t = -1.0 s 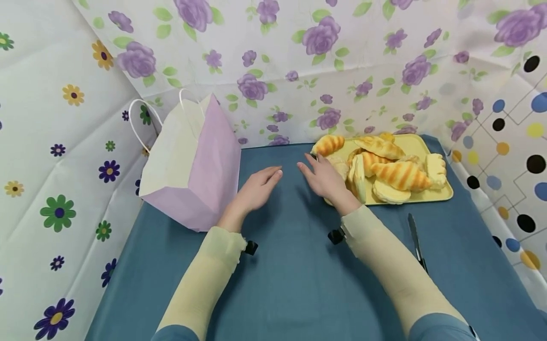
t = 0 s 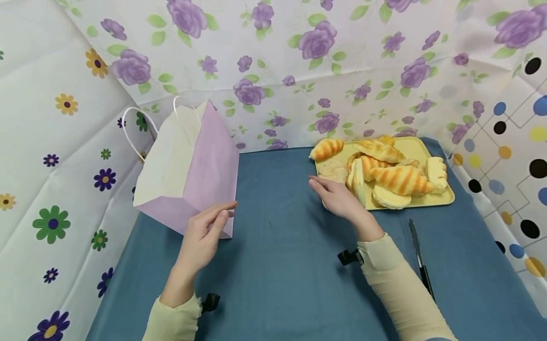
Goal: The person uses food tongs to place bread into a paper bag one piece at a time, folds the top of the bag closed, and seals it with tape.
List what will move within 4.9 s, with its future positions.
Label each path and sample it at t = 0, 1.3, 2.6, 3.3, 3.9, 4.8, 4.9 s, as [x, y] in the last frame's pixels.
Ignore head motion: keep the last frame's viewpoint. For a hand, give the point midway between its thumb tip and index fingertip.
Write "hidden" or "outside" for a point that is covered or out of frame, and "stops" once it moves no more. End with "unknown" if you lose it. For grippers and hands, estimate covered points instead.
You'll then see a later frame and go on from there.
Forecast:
lilac paper bag with white handles: [191, 173] [191, 173] [193, 175] [207, 178] [218, 177] [245, 177] [246, 176]
left hand: [230, 208] [125, 202] [155, 200] [183, 201] [215, 193] [275, 192] [276, 193]
right hand: [306, 179] [305, 193] [298, 210] [289, 219] [282, 223] [278, 193] [277, 193]

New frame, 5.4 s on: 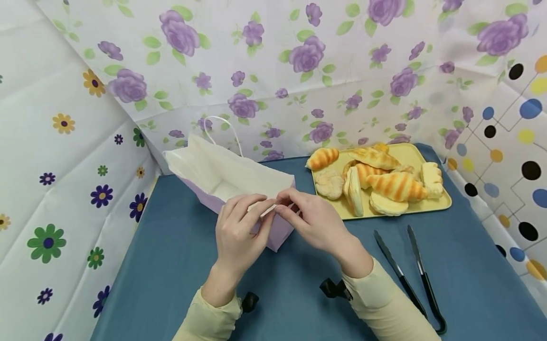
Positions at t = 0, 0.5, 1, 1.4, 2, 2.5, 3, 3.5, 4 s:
lilac paper bag with white handles: [236, 191] [239, 191] [245, 191] [244, 207] [250, 212] [247, 210] stops
left hand: [271, 204] [257, 207] [166, 184] [155, 177] [180, 185] [180, 193] [172, 194] [171, 198] [166, 199]
right hand: [273, 206] [285, 196] [299, 186] [309, 184] [304, 180] [302, 172] [305, 173] stops

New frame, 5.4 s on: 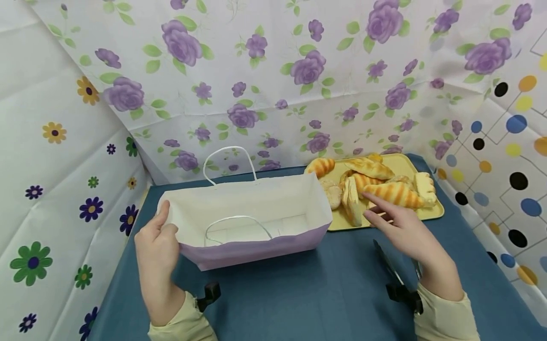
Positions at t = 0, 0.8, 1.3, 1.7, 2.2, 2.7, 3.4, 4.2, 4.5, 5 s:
lilac paper bag with white handles: [246, 224] [245, 225] [236, 210] [232, 213] [234, 218] stops
black-handled metal food tongs: [402, 278] [402, 278] [402, 278] [402, 278] [409, 292] [413, 284] [424, 265] [416, 229] [416, 223] [428, 210]
left hand: [165, 209] [162, 210] [157, 212] [153, 213] [152, 215] [153, 213] [156, 207] stops
right hand: [357, 202] [405, 248] [407, 262] [403, 269] [400, 271] [407, 269] [414, 262] [408, 229] [403, 224] [413, 215]

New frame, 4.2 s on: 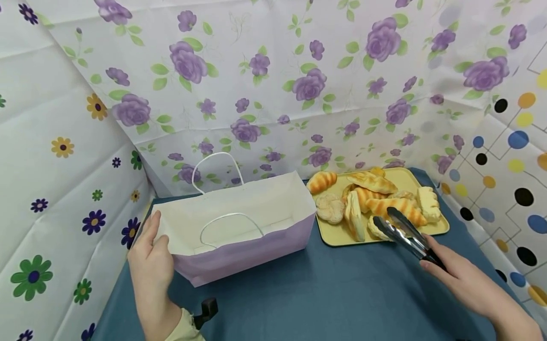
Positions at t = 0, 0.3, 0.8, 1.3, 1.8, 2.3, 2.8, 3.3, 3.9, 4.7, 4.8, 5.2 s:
black-handled metal food tongs: [416, 245] [414, 240] [417, 226] [426, 216] [425, 216] [431, 208] [432, 206] [430, 212] [430, 218] [426, 220] stops
right hand: [413, 244] [407, 238] [417, 229] [427, 220] [424, 221] [432, 213] [433, 208] [433, 214] [430, 221] [424, 222] stops

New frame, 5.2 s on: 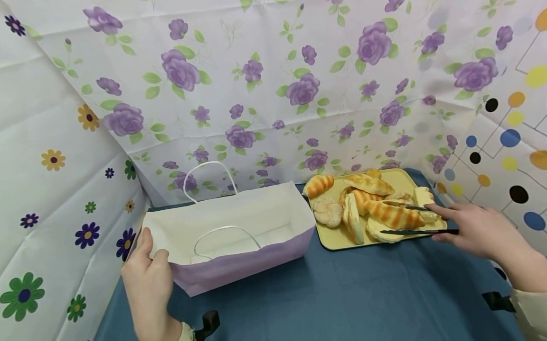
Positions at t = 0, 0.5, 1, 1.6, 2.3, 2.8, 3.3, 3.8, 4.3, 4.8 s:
black-handled metal food tongs: [422, 220] [421, 219] [423, 214] [425, 215] [423, 214] [419, 209] [418, 203] [423, 195] [423, 188] [427, 183]
long orange-striped croissant bread: [394, 215] [394, 215] [394, 215] [394, 215] [394, 210] [387, 207] [381, 200] [384, 190] [381, 180] [383, 173]
right hand: [421, 223] [424, 222] [426, 217] [428, 218] [424, 217] [420, 213] [417, 205] [425, 199] [422, 190] [426, 186]

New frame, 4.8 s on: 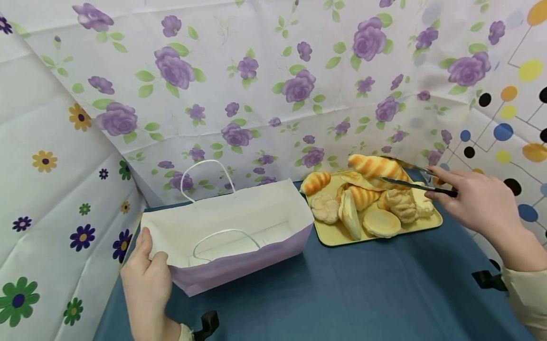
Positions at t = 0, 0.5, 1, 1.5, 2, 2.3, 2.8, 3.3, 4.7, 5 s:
black-handled metal food tongs: [423, 178] [414, 192] [404, 175] [353, 167] [299, 185] [269, 202] [241, 220] [232, 238] [233, 239] [238, 232]
long orange-striped croissant bread: [379, 169] [377, 185] [359, 166] [300, 168] [258, 196] [238, 217] [220, 237] [222, 250] [221, 256] [221, 256]
left hand: [147, 236] [147, 236] [148, 235] [148, 236] [158, 231] stops
right hand: [422, 182] [413, 195] [404, 180] [355, 170] [307, 183] [275, 199] [247, 219] [245, 223] [248, 233] [248, 229]

